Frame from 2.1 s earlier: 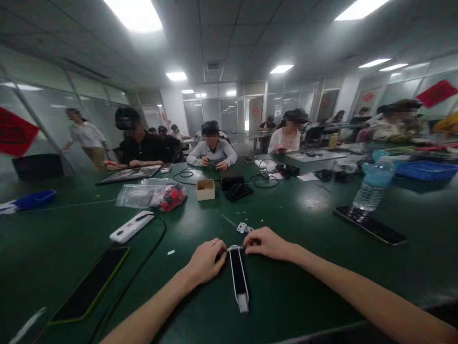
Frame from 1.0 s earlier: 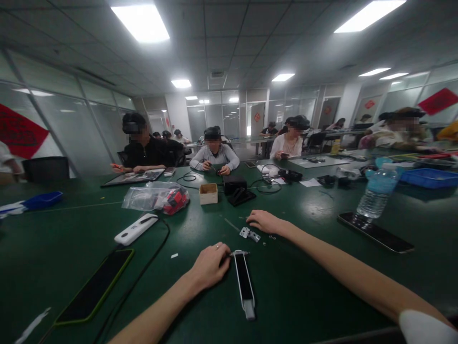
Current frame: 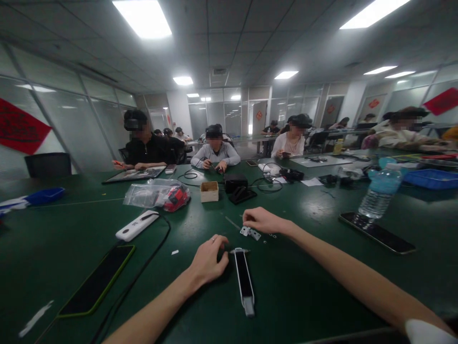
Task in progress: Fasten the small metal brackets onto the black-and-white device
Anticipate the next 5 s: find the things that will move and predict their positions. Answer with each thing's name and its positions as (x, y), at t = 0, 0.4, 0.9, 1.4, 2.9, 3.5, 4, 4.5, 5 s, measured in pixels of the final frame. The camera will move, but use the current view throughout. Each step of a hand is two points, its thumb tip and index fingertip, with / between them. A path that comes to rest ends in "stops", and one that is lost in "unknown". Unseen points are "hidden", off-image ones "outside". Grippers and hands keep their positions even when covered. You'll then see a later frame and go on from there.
left hand: (226, 253)/(229, 245) (229, 247)/(228, 244) (228, 246)/(229, 245) (227, 251)/(229, 250) (227, 249)/(231, 250) (227, 250)/(230, 251) (228, 250)/(230, 250) (228, 253)/(229, 252) (231, 255)/(233, 255)
right hand: (244, 224)/(245, 225) (228, 246)/(226, 239) (231, 243)/(228, 238) (252, 250)/(251, 248) (248, 245)/(246, 248) (248, 247)/(245, 249) (249, 249)/(246, 251) (249, 253)/(250, 255) (249, 256)/(250, 257)

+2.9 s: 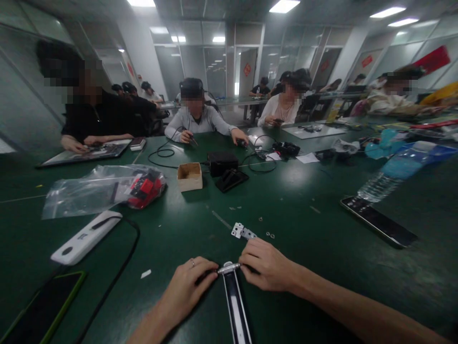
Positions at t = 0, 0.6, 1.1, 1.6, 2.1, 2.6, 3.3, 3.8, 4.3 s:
black-and-white elongated device: (235, 308) (235, 306) (237, 313) (237, 311) (236, 313) (237, 321) stops
left hand: (215, 274)/(220, 271) (215, 277)/(220, 273) (216, 277)/(219, 273) (216, 281)/(218, 276) (221, 287)/(223, 281) (224, 291)/(225, 276) (219, 289)/(219, 283) stops
right hand: (243, 265)/(240, 267) (243, 269)/(239, 270) (244, 271)/(240, 272) (244, 273)/(245, 273) (244, 277)/(245, 277) (248, 286)/(247, 280) (266, 220)/(261, 219) (266, 225)/(258, 221) (258, 239)/(257, 239)

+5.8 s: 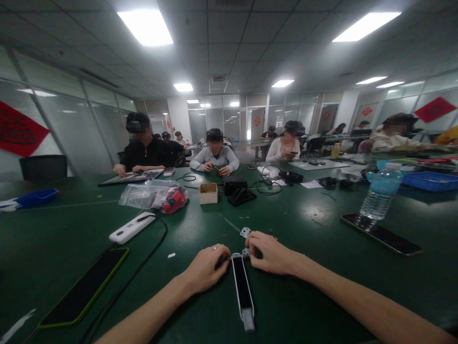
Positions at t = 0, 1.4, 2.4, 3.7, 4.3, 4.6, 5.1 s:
small metal bracket with holes: (247, 252) (250, 254) hidden (250, 262) (251, 257) stops
small metal bracket with holes: (245, 232) (245, 232) (232, 261) (223, 261) (227, 262) stops
left hand: (227, 263)/(231, 260) (227, 262)/(231, 260) (228, 249)/(227, 242) (224, 254)/(223, 256) (225, 261)/(226, 258) stops
right hand: (252, 258)/(254, 258) (248, 263)/(248, 255) (242, 254)/(233, 257) (250, 259)/(249, 258) (265, 229)/(264, 231) (276, 231)/(274, 230) (275, 237)/(272, 237)

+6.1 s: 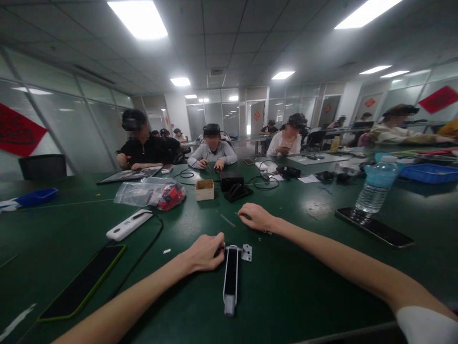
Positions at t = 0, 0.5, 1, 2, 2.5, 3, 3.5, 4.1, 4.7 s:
black-and-white elongated device: (231, 276) (234, 244) stops
small metal bracket with holes: (247, 252) (244, 228) stops
left hand: (221, 252)/(223, 249) (225, 229)/(225, 227) stops
right hand: (242, 217)/(239, 218) (264, 229)/(261, 231) (264, 240)/(261, 242) (254, 233)/(252, 231) (268, 226)/(266, 225) (253, 217)/(252, 219) (244, 224)/(239, 225) stops

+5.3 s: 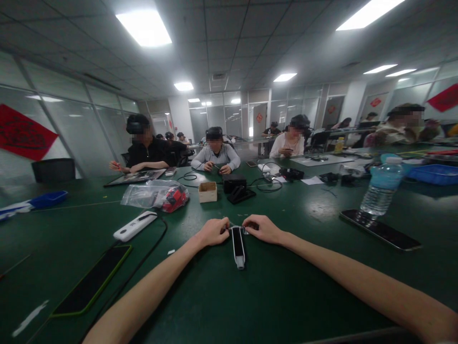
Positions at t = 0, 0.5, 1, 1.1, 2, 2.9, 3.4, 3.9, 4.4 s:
right hand: (247, 229)/(243, 228) (246, 229)/(244, 228) (245, 231)/(242, 227) (245, 227)/(243, 223) (264, 231)/(264, 229) (263, 230)/(262, 228) (248, 220)/(246, 221) (244, 224)/(243, 224) (244, 226)/(243, 225)

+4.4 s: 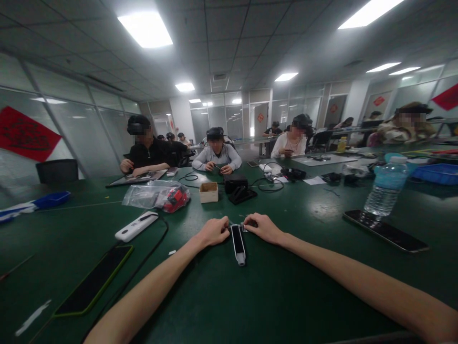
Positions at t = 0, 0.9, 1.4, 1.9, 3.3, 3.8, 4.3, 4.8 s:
right hand: (245, 227)/(244, 225) (246, 227)/(245, 226) (245, 226)/(244, 226) (245, 225)/(245, 225) (250, 224)/(246, 227) (254, 219)/(249, 218) (251, 219)/(249, 222) (252, 216)/(252, 217)

